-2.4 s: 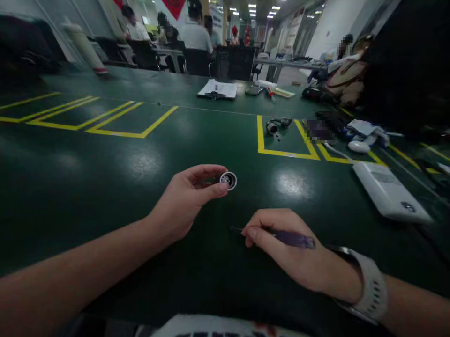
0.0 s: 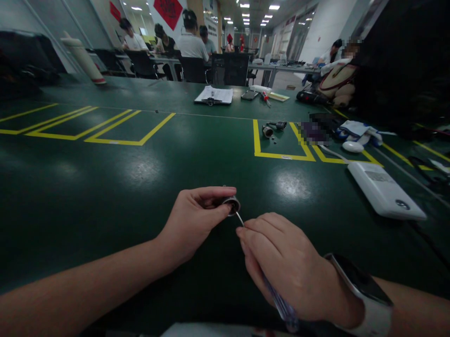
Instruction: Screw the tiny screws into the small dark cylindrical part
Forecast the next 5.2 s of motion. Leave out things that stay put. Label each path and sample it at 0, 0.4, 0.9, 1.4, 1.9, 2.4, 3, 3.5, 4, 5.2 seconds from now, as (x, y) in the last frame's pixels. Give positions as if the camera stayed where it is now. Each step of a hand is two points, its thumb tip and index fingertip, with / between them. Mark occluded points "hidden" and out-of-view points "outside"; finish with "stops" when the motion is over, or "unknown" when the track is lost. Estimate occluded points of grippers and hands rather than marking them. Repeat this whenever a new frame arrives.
purple-handled screwdriver: (269, 284) (266, 279) (282, 223) (284, 223) (280, 223) (280, 227) (280, 221) (278, 208) (282, 212) (275, 228)
left hand: (238, 208)/(239, 192) (238, 208)/(239, 195) (238, 208)/(238, 189) stops
right hand: (246, 246)/(239, 249) (247, 245)/(235, 246) (252, 213)/(241, 215) (254, 211)/(243, 214) (252, 214)/(240, 217) (253, 215)/(242, 219) (253, 212)/(243, 216) (253, 202)/(247, 205) (257, 203)/(249, 209) (250, 219)/(237, 220)

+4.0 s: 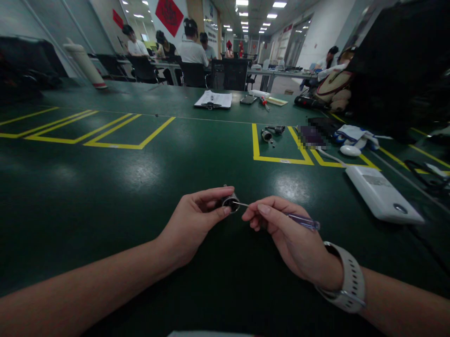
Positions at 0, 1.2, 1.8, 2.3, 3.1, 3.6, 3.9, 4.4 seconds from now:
purple-handled screwdriver: (283, 216) (277, 232) (280, 214) (279, 222) (276, 223) (279, 213) (280, 221) (274, 243)
left hand: (235, 208)/(234, 189) (238, 210)/(238, 191) (234, 210)/(235, 191) (232, 209)/(234, 189) (237, 220)/(242, 201) (238, 212)/(237, 192) (237, 208)/(235, 190) (237, 208)/(237, 192)
right hand: (259, 207)/(251, 213) (252, 223)/(240, 224) (255, 208)/(245, 211) (251, 218)/(244, 222) (250, 215)/(243, 224) (255, 208)/(248, 213) (256, 212)/(244, 215) (249, 232)/(234, 228)

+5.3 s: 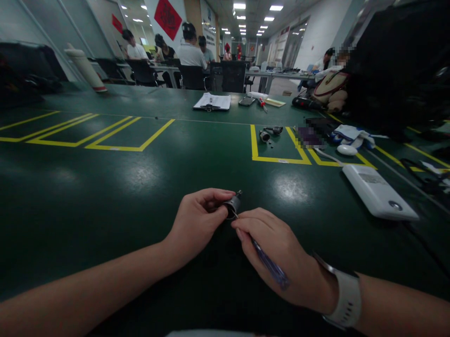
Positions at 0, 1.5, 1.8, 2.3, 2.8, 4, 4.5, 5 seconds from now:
small dark cylindrical part: (232, 207) (212, 190) (209, 168) (216, 172) (223, 181) (214, 151) (213, 156) (217, 164)
purple-handled screwdriver: (261, 254) (262, 229) (252, 212) (250, 219) (250, 215) (258, 159) (257, 162) (244, 178)
left hand: (231, 208)/(237, 199) (225, 200)/(220, 181) (223, 177)/(219, 157) (221, 178)/(220, 163) (227, 182)/(230, 172) (226, 157)/(219, 154) (230, 161)/(218, 163) (231, 166)/(221, 167)
right hand: (242, 235)/(226, 233) (237, 223)/(232, 239) (234, 219)/(229, 234) (235, 208)/(223, 210) (233, 202)/(225, 207) (237, 155)/(240, 157) (246, 155)/(237, 165) (232, 178)/(224, 174)

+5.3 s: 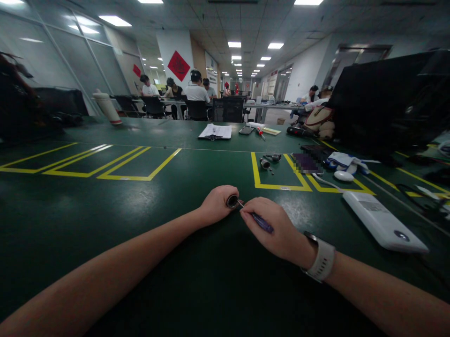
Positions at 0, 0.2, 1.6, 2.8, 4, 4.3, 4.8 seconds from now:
small dark cylindrical part: (232, 201) (232, 200) (234, 207) stops
purple-handled screwdriver: (256, 218) (266, 201) (268, 204) (267, 207) (267, 213) (268, 211) (268, 219)
left hand: (241, 203)/(234, 204) (241, 203)/(235, 204) (237, 210)/(237, 212) (239, 213)/(238, 214) (241, 217)/(238, 216) stops
right hand: (246, 216)/(241, 219) (252, 199)/(247, 205) (257, 201)/(254, 209) (259, 203)/(256, 211) (263, 208)/(264, 216) (265, 207)/(264, 216) (253, 216)/(251, 226)

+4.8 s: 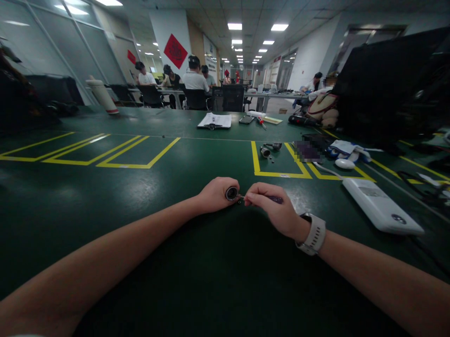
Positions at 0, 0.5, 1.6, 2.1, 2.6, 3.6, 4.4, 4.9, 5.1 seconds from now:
small dark cylindrical part: (232, 193) (233, 194) (232, 197) (231, 193) (232, 194) (231, 192) (232, 193) (231, 193) (227, 184)
left hand: (240, 198)/(235, 197) (237, 198)/(235, 198) (235, 199)/(234, 201) (233, 198)/(234, 198) (234, 198)/(234, 198) (235, 195)/(234, 196) (234, 196)/(234, 198) (236, 195)/(234, 196) (238, 187)/(230, 186)
right hand: (249, 195)/(247, 205) (250, 195)/(249, 206) (254, 187)/(251, 195) (258, 189)/(259, 197) (254, 189)/(253, 199) (251, 192)/(249, 204) (258, 185)/(257, 193) (259, 185)/(260, 198) (261, 177)/(268, 195)

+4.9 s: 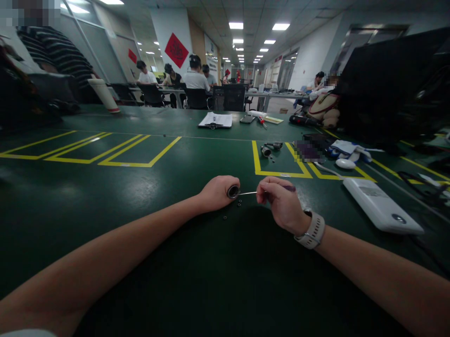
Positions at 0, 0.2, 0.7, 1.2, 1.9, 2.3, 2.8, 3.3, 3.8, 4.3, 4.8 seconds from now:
small dark cylindrical part: (233, 191) (229, 182) (227, 178) (232, 178) (233, 177) (234, 180) (234, 181) (234, 182) (223, 179) (210, 210) (220, 205)
purple-handled screwdriver: (267, 191) (270, 191) (270, 190) (267, 197) (257, 203) (254, 204) (254, 205) (253, 206) (272, 176) (257, 194) (260, 200)
left hand: (238, 193)/(235, 195) (239, 185)/(231, 185) (240, 182)/(229, 178) (231, 184)/(238, 168) (238, 184)/(239, 169) (238, 183)/(240, 172) (239, 181)/(241, 172) (238, 181)/(243, 174) (230, 183)/(229, 170) (214, 224)/(216, 201) (225, 213)/(225, 198)
right hand: (261, 183)/(261, 196) (262, 175)/(269, 193) (257, 178)/(260, 195) (251, 188)/(260, 202) (244, 199)/(245, 204) (241, 199)/(243, 204) (240, 200)/(243, 205) (240, 201)/(242, 206) (264, 167)/(256, 176) (242, 185)/(245, 200) (241, 194)/(246, 207)

